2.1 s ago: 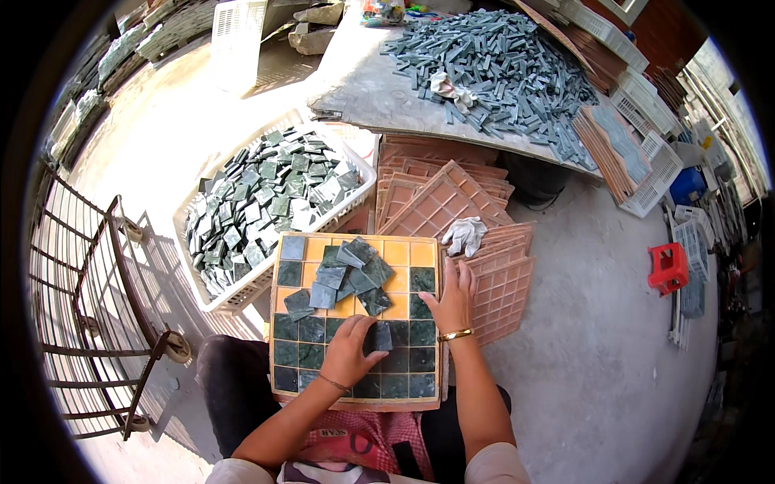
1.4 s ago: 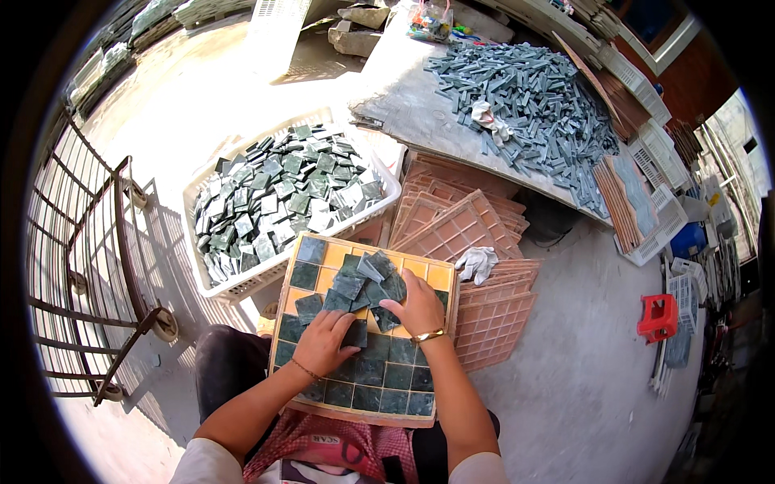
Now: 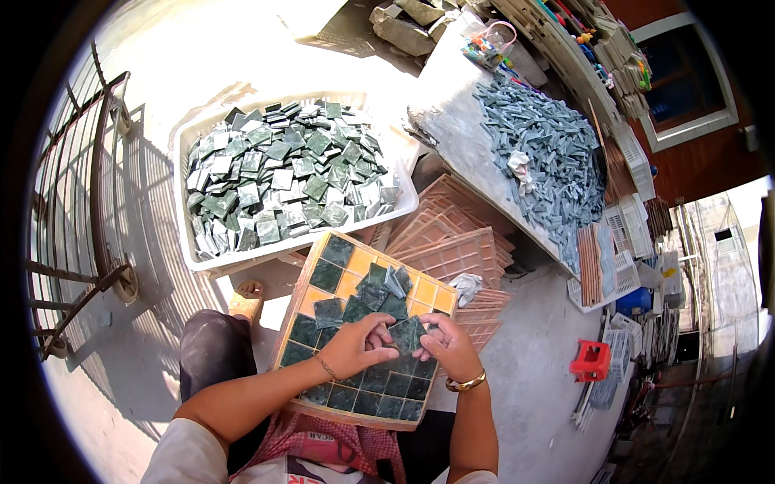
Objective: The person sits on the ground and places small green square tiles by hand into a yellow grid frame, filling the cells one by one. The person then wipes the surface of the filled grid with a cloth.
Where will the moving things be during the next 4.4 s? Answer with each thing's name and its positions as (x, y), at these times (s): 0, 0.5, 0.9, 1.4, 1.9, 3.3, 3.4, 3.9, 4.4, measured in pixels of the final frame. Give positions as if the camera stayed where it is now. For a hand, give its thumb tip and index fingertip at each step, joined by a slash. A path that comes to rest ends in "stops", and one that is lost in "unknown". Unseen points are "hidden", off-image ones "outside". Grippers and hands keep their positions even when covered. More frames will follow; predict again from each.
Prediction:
green square tile: (407, 334) (395, 356) (387, 352) (380, 332) (465, 207) (472, 162) stops
green square tile: hidden hidden hidden hidden hidden (394, 308) (394, 308) (401, 313) (446, 301)
left hand: (395, 359)/(392, 326) (386, 348)/(389, 348) (379, 341)/(382, 343) (360, 320)/(371, 318) (347, 309)/(348, 287) (358, 320)/(358, 304) (359, 320)/(359, 305) (358, 324)/(359, 309) (364, 330)/(365, 317)
right hand: (424, 337)/(420, 322) (414, 352)/(406, 341) (397, 356)/(398, 340) (396, 333)/(388, 317) (478, 216)/(474, 210) (426, 300)/(429, 284) (425, 299)/(428, 282) (399, 327)/(413, 301) (446, 312)/(454, 293)

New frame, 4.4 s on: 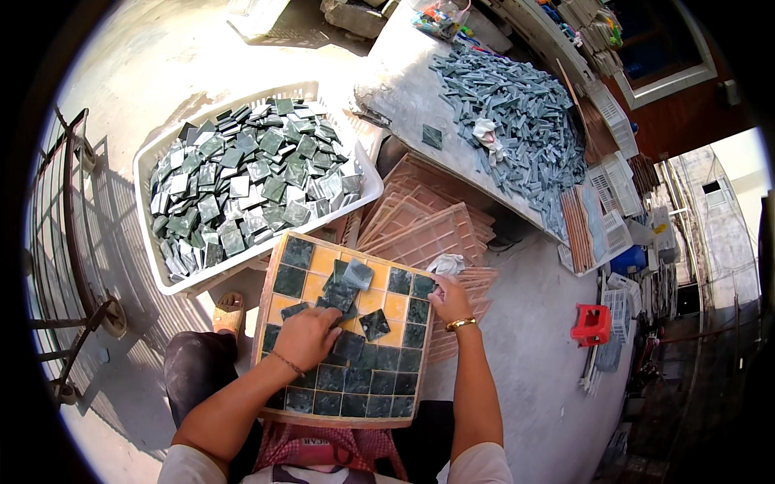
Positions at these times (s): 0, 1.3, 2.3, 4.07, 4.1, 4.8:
grey-green square tile: (349, 345) (352, 351) (350, 344) (346, 330) (345, 330) (342, 319)
speckled green square tile: (374, 324) (409, 307) (393, 331) stops
left hand: (337, 331)/(336, 318) (343, 362)/(346, 339) (341, 360)/(345, 330) (342, 345)/(341, 312) (342, 345)/(341, 312) (339, 337)/(337, 305)
right hand: (427, 298)/(431, 276) (420, 300)/(420, 295) (394, 331)/(398, 318) (394, 336)/(393, 316) (391, 340)/(390, 318) (364, 367)/(373, 356)

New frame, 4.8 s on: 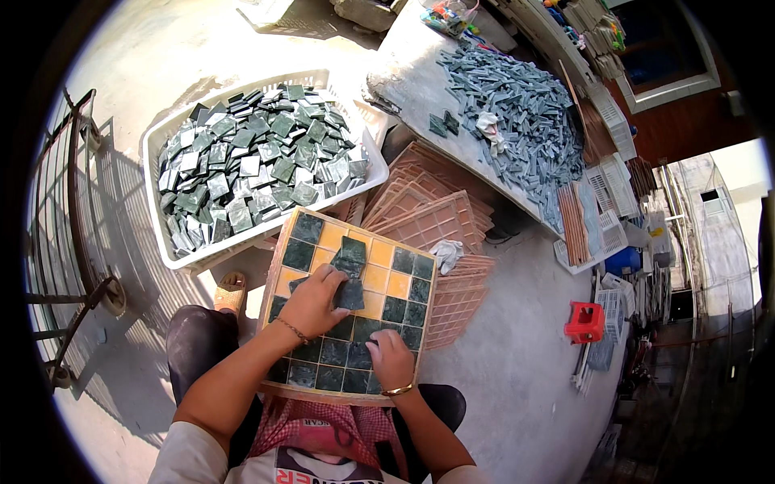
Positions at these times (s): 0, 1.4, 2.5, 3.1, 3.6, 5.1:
grey-green square tile: (350, 294) (332, 285) (366, 310) hidden hidden hidden
mottled green square tile: (298, 286) (298, 286) (298, 286) (298, 286) hidden (303, 260)
left hand: (346, 314)/(345, 281) (327, 304)/(321, 270) (359, 330)/(368, 295) (352, 320)/(353, 297) (358, 287)/(339, 258) (307, 279)/(293, 255)
right hand: (367, 346)/(376, 335) (370, 352)/(382, 326) (379, 318)/(381, 292) (354, 261)/(366, 237) (404, 302)/(410, 276) (352, 295)/(356, 266)

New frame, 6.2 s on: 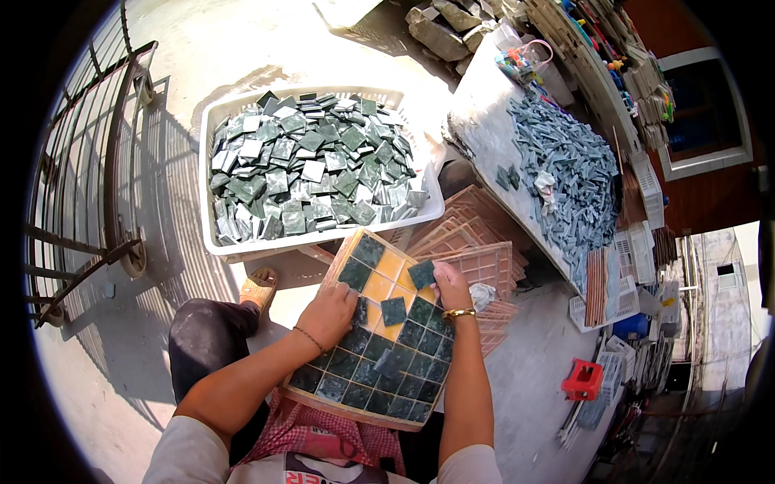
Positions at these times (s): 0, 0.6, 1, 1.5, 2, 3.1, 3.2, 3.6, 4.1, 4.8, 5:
mottled green square tile: (358, 310) (359, 310) (354, 304) (350, 286) (349, 282) (339, 257) (335, 256) (341, 317) (361, 342) (358, 368) hidden
green square tile: (394, 311) (394, 311) (399, 311) (412, 306) (379, 308) (367, 313) stops
green square tile: hidden hidden hidden hidden hidden (393, 306) (395, 306) (420, 328) (396, 368) (371, 388) (387, 379)
left hand: (348, 327)/(353, 299) (346, 320)/(350, 303) (348, 318)/(350, 287) (347, 303)/(342, 270) (344, 297)/(340, 265) (343, 280)/(336, 250) (339, 275)/(333, 251) (340, 335)/(337, 311) (354, 348)/(361, 348) (360, 368)/(349, 367) (345, 320)/(339, 312)
right hand: (435, 270)/(429, 265) (416, 279)/(422, 260) (403, 301)/(409, 273) (413, 306)/(415, 295) (386, 306)/(385, 294) (401, 316)/(403, 293) (402, 317)/(405, 293) (431, 333)/(432, 318) (413, 366)/(408, 354) (384, 384)/(382, 375) (403, 378)/(404, 368)

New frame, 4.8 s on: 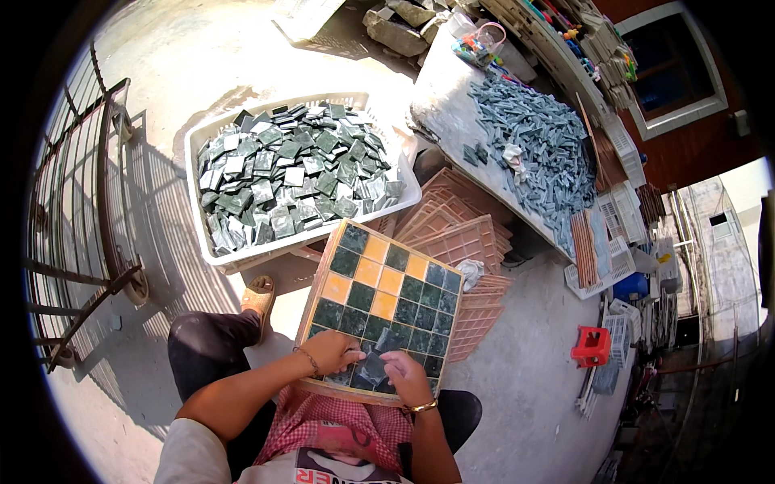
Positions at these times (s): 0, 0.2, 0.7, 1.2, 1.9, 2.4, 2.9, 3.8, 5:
green square tile: (374, 367) (388, 357) (383, 368) stops
speckled green square tile: hidden hidden hidden (253, 214) (307, 261) (372, 317) (395, 300) (383, 305) (383, 305)
left hand: (361, 350)/(351, 352) (340, 305)/(333, 299) (273, 230)/(266, 226) (255, 213)/(249, 214) (295, 258)/(296, 257) (357, 316)/(361, 305) (324, 269)/(326, 262) (270, 221)/(252, 211) (224, 229)/(219, 217)
right hand: (388, 364)/(384, 356) (405, 356)/(405, 347) (419, 338)/(416, 334) (405, 342)/(411, 334) (387, 366)/(395, 351) (372, 340)/(387, 304) (393, 318)/(403, 293) (393, 304)/(400, 294) (394, 298)/(396, 296)

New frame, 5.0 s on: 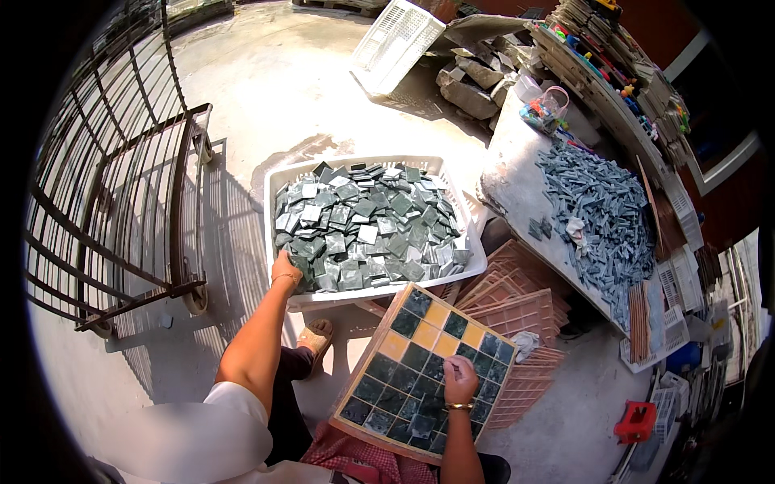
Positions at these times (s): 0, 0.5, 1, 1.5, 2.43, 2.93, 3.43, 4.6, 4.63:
small stack of green tiles: (298, 264) (312, 273) (314, 269) (397, 336) (396, 309) (390, 301) (414, 320) (391, 291) (390, 291)
green square tile: hidden hidden hidden hidden (466, 345) (449, 348) stops
left hand: (295, 269)/(292, 257) (314, 292)/(305, 266) (322, 280)/(312, 261) (397, 340)/(408, 320) (394, 307)/(394, 296) (388, 298)/(390, 286) (406, 333)/(419, 309) (380, 283)/(386, 282) (380, 283)/(387, 282)
right hand: (447, 362)/(450, 360) (450, 363)/(452, 362) (452, 362)/(453, 362) (423, 348)/(426, 327) (478, 348)/(477, 342) (448, 360)/(457, 342) (449, 352)/(452, 336) (401, 345)/(402, 331) (402, 347)/(403, 331)

